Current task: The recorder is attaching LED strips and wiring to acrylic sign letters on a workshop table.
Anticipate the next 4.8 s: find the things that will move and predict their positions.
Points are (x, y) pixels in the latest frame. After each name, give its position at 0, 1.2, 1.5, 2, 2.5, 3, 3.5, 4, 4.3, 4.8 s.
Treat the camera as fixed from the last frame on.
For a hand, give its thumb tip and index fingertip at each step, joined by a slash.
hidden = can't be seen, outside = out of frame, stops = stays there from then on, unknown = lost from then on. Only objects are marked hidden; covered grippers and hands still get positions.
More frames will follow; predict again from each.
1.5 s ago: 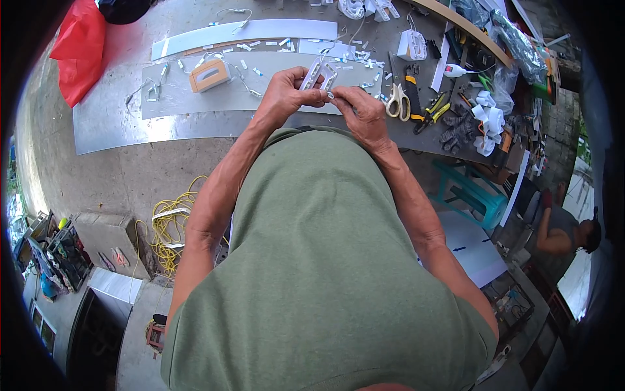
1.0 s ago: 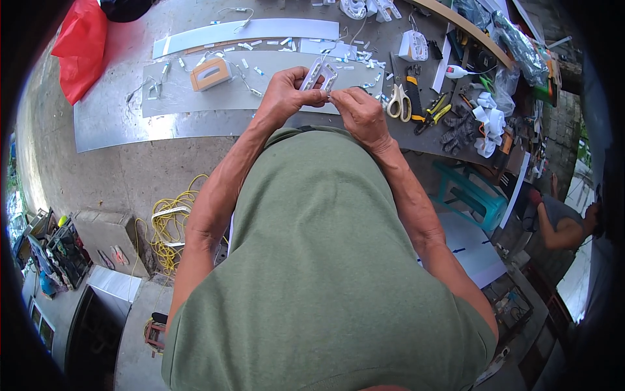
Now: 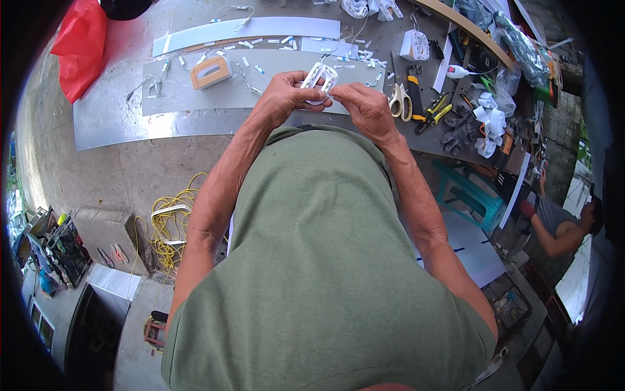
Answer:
clear acrylic letter D plate with LED strip and wires: (319, 81) (323, 79) (325, 79) (325, 79) (324, 83) (325, 83) (326, 94) (321, 74) (325, 76) (307, 66)
left hand: (324, 95)/(324, 84) (327, 98)/(326, 84) (328, 96)/(328, 81) (329, 96)/(328, 85) (325, 94)/(330, 84) (325, 92)/(331, 85) (322, 84)/(331, 94) (311, 69)/(323, 71) (315, 72)/(327, 72) (314, 75)/(314, 69)
right hand: (341, 98)/(332, 90) (335, 103)/(333, 97) (336, 97)/(337, 92) (337, 99)/(336, 93) (335, 100)/(334, 92) (340, 105)/(331, 96) (339, 113)/(329, 103) (346, 87)/(339, 87) (334, 87)/(330, 88) (335, 85)/(343, 74)

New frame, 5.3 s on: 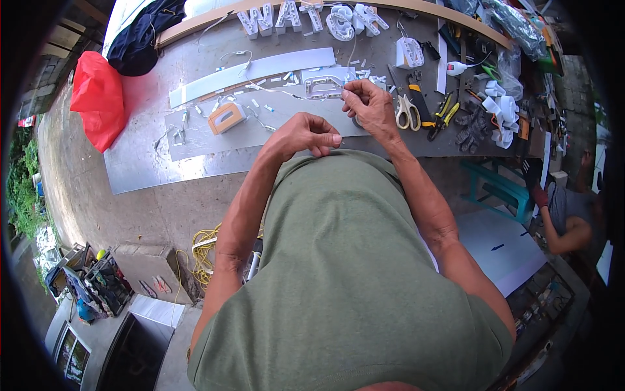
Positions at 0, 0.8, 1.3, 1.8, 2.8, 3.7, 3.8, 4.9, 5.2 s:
clear acrylic letter D plate with LED strip and wires: (323, 88) (328, 109) (325, 118) (325, 122) (330, 112) (326, 119) (326, 119) (321, 108) (323, 109)
left hand: (339, 144)/(336, 139) (336, 115)/(336, 103) (332, 109)/(334, 105) (335, 115)/(335, 112) (344, 117)/(337, 109) (341, 125)/(339, 118) (340, 126)/(338, 119) (336, 116)/(330, 107) (339, 118)/(331, 108)
right hand: (344, 94)/(343, 91) (346, 100)/(346, 94) (351, 108)/(341, 98) (350, 120)/(337, 109) (346, 111)/(352, 114) (354, 123)/(343, 120) (352, 125)/(342, 121) (341, 110)/(341, 110) (343, 111)/(341, 111)

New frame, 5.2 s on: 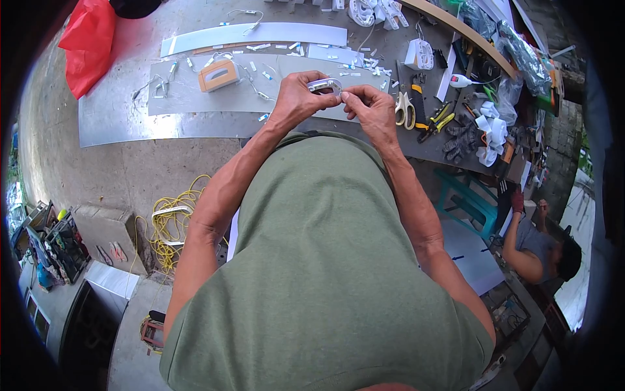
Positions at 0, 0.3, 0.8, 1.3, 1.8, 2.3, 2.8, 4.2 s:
clear acrylic letter D plate with LED strip and wires: (324, 87) (323, 87) (326, 86) (323, 87) (325, 92) (326, 100) (343, 75) (317, 86)
white letter D shell with brown paper face: (219, 75) (219, 75) (219, 75) (219, 75) (219, 75) (219, 75) (219, 75) (312, 92)
left hand: (340, 99)/(332, 88) (336, 99)/(330, 90) (337, 97)/(333, 86) (338, 103)/(333, 95) (338, 107)/(334, 98) (339, 92)/(337, 89) (235, 70)/(212, 52) (319, 109)/(317, 66)
right hand: (345, 93)/(343, 93) (342, 96)/(342, 97) (342, 91)/(341, 95) (349, 92)/(344, 94) (341, 100)/(341, 101) (344, 97)/(339, 98) (359, 82)/(355, 82) (336, 92)/(332, 84)

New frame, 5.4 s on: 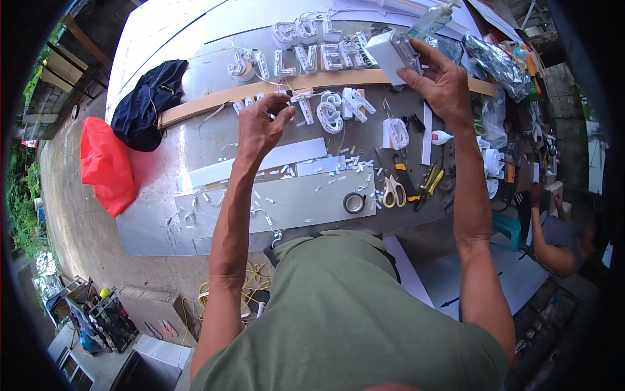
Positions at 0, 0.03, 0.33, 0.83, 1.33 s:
clear acrylic letter D plate with LED strip and wires: (407, 53) (411, 34) hidden hidden hidden
white letter D shell with brown paper face: (393, 57) (395, 37) outside (337, 19) (344, 24)
left hand: (298, 114)/(291, 104) (293, 99)/(287, 90) (310, 42)/(318, 29) (325, 40)/(334, 33) (329, 37)/(330, 37)
right hand: (398, 78)/(406, 52) (405, 53)/(414, 30) outside (341, 18)/(349, 26) (339, 33)/(356, 27)

